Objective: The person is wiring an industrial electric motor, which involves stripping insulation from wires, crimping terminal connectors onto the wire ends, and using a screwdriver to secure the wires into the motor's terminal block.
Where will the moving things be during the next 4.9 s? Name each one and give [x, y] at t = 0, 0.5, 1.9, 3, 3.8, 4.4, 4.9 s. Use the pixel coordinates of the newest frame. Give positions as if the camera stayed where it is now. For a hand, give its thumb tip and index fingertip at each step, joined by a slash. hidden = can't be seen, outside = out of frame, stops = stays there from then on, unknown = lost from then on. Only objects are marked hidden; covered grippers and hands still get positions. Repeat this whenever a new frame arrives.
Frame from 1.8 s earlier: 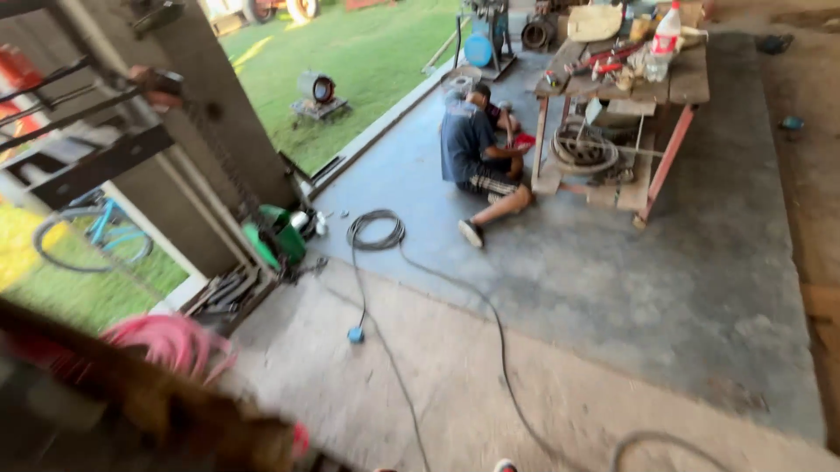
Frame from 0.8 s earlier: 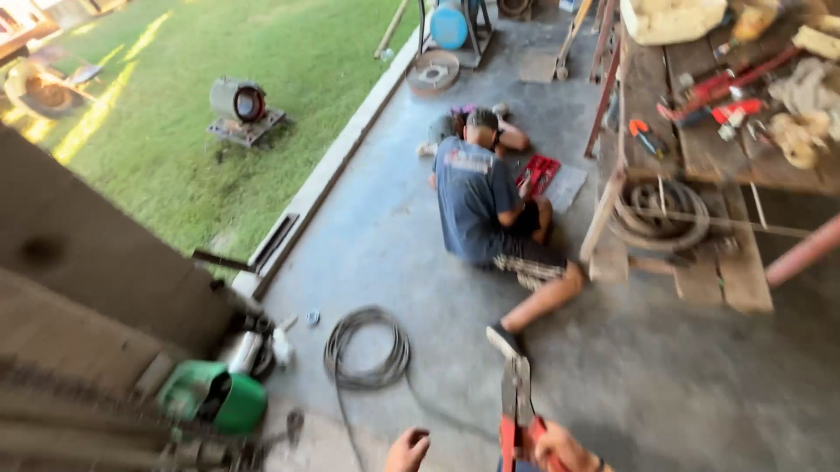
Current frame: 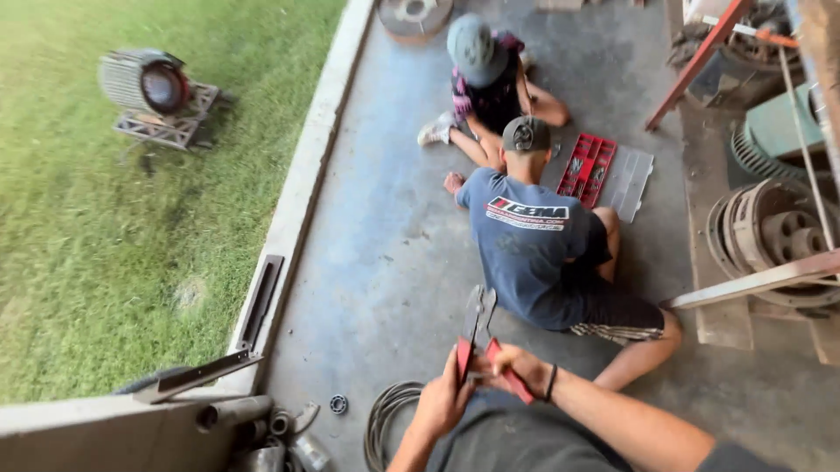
red-handled crimping pliers: [479, 344] [472, 201] outside outside outside outside outside
left hand: [477, 385]/[457, 348] [364, 231]/[368, 227] outside outside outside outside outside
right hand: [495, 374]/[460, 356] [471, 211]/[459, 212] outside outside outside outside outside

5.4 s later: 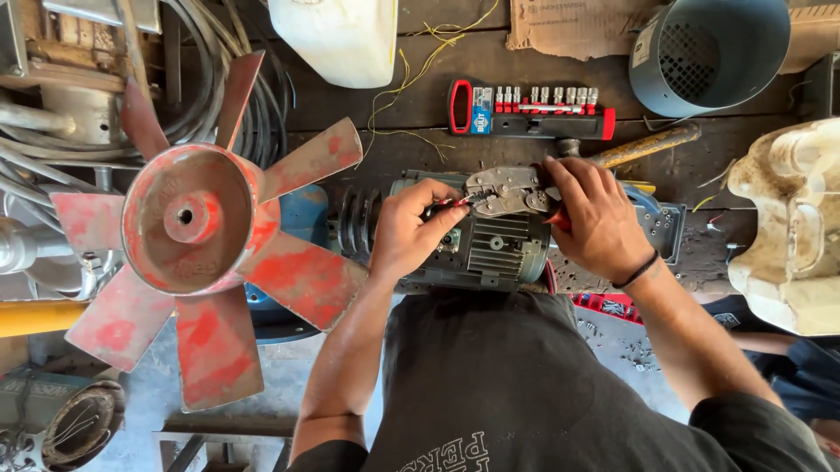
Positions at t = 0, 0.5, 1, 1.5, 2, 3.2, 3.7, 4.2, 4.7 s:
red-handled crimping pliers: [538, 195] [529, 196] [530, 198] [530, 202] [528, 196] [528, 187] [547, 174] [585, 324] [557, 271]
left hand: [462, 207]/[461, 198] [456, 202]/[455, 201] [455, 203]/[453, 202] [452, 201]/[450, 200] [452, 203]/[450, 201] [455, 205]/[454, 204] [460, 210]/[459, 193] [569, 343]/[573, 307] [545, 284]/[537, 272]
right hand: [557, 226]/[548, 159] [552, 227]/[543, 161] [555, 218]/[544, 163] [557, 210]/[543, 163] [554, 202]/[544, 161] [545, 174]/[536, 142] [576, 203]/[578, 141] [615, 327]/[566, 273] [539, 279]/[584, 225]

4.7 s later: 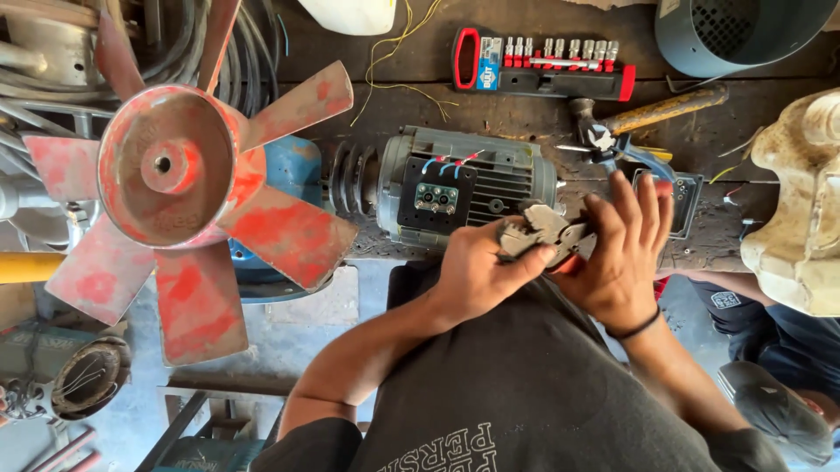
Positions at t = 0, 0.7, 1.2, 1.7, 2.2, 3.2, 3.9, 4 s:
red-handled crimping pliers: [562, 241] [550, 176] [537, 168] [535, 165] [534, 164] [534, 150] [525, 154] [525, 154]
motor lead wire with red terminal: [466, 160] [455, 161] [454, 169] [450, 170] [447, 168] [448, 171] [448, 163] [449, 163]
left hand: [548, 255]/[541, 242] [465, 166]/[461, 155] [462, 172]/[454, 167] [458, 173]/[452, 168] [456, 173]/[452, 166] [456, 174]/[452, 165] [449, 172]/[449, 161] [448, 172]/[448, 160]
right hand: [542, 250]/[595, 193] [568, 185]/[551, 128] [556, 169]/[539, 119] [570, 168]/[549, 115] [561, 165]/[557, 128] [541, 167]/[559, 108] [545, 135]/[546, 97] [545, 140]/[545, 100]

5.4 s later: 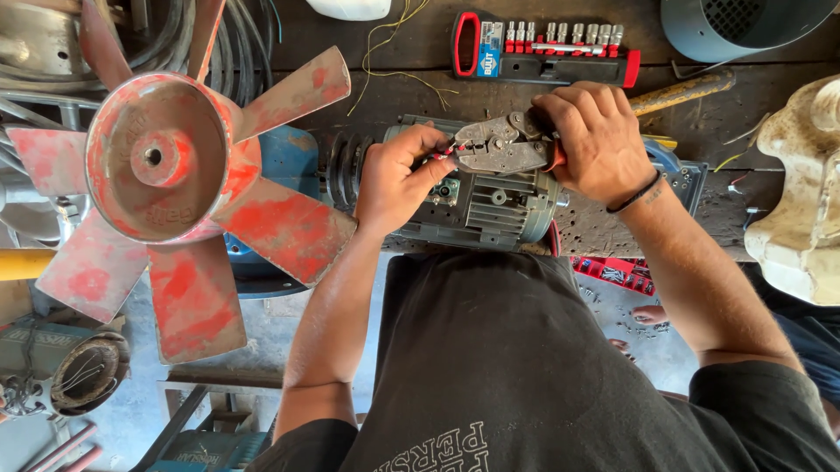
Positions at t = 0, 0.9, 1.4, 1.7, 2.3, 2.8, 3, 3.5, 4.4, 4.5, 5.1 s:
red-handled crimping pliers: [528, 142] [530, 141] [529, 143] [535, 143] [532, 143] [535, 144] [536, 145] [549, 156] [617, 220] [648, 230] [602, 236]
motor lead wire with red terminal: [444, 155] [445, 152] [450, 157] [450, 157] [450, 157] [454, 157] [455, 157] [459, 157] [467, 150] stops
left hand: [452, 161]/[449, 151] [452, 158]/[453, 151] [486, 194]/[464, 112] [488, 182]/[472, 124] [484, 181]/[467, 125] [485, 191]/[472, 131] [484, 193]/[472, 135] [469, 174]/[478, 140] [429, 146]/[444, 134] [435, 146]/[446, 131] [515, 243]/[494, 210]
right hand: [545, 142]/[542, 96] [537, 145]/[535, 100] [534, 153]/[535, 97] [555, 138]/[566, 110] [549, 128]/[574, 128] [553, 155]/[591, 100] [567, 146]/[603, 129] [586, 140]/[582, 131] [629, 236]/[641, 199] [647, 240]/[661, 209] [620, 250]/[608, 209]

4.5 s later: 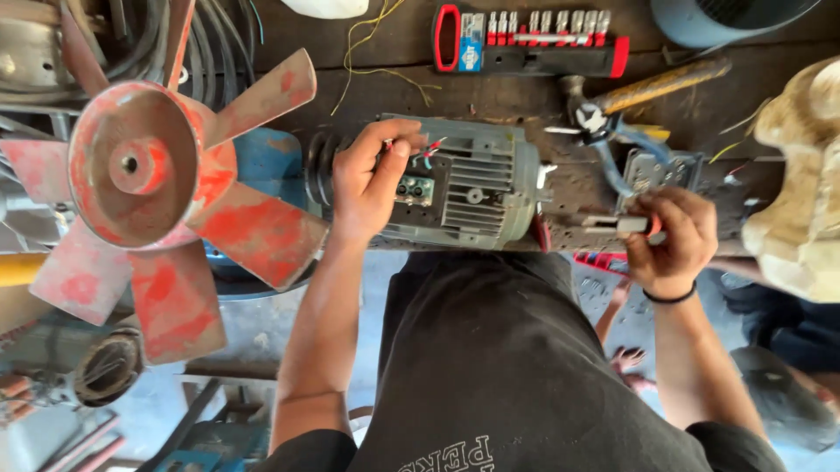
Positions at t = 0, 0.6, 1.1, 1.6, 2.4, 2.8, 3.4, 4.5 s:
red-handled crimping pliers: [630, 224] [587, 231] [616, 205] [577, 217] [647, 225] [599, 228] [520, 191] [511, 166]
motor lead wire with red terminal: [390, 146] [399, 151] [399, 151] hidden hidden [415, 167] stops
left hand: [402, 147]/[415, 131] [483, 243]/[461, 210] [614, 267]/[598, 227] [570, 273]/[561, 238] [436, 181]/[425, 147] [419, 165]/[419, 163] [409, 162]/[415, 159] [417, 169]/[420, 158]
right hand: [628, 235]/[644, 203] [604, 246]/[592, 204] [625, 218]/[638, 172] [573, 278]/[607, 174] [615, 276]/[589, 253] [556, 286]/[547, 237] [527, 230]/[552, 163] [527, 182]/[538, 120]

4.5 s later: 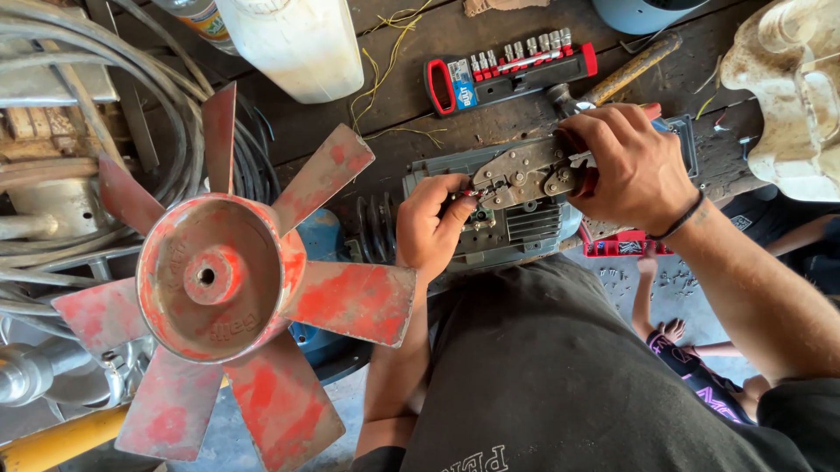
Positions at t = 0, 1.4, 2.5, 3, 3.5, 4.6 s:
red-handled crimping pliers: [554, 168] [547, 174] [543, 173] stops
left hand: [469, 198]/[470, 186] [469, 202]/[461, 187] [464, 197]/[464, 186] [465, 196]/[465, 184] [505, 211]/[479, 157] [503, 211]/[476, 163]
right hand: [571, 178]/[569, 120] [563, 159]/[563, 132] [565, 165]/[556, 110] [565, 161]/[561, 141] [558, 168]/[556, 145] [570, 166]/[594, 144]

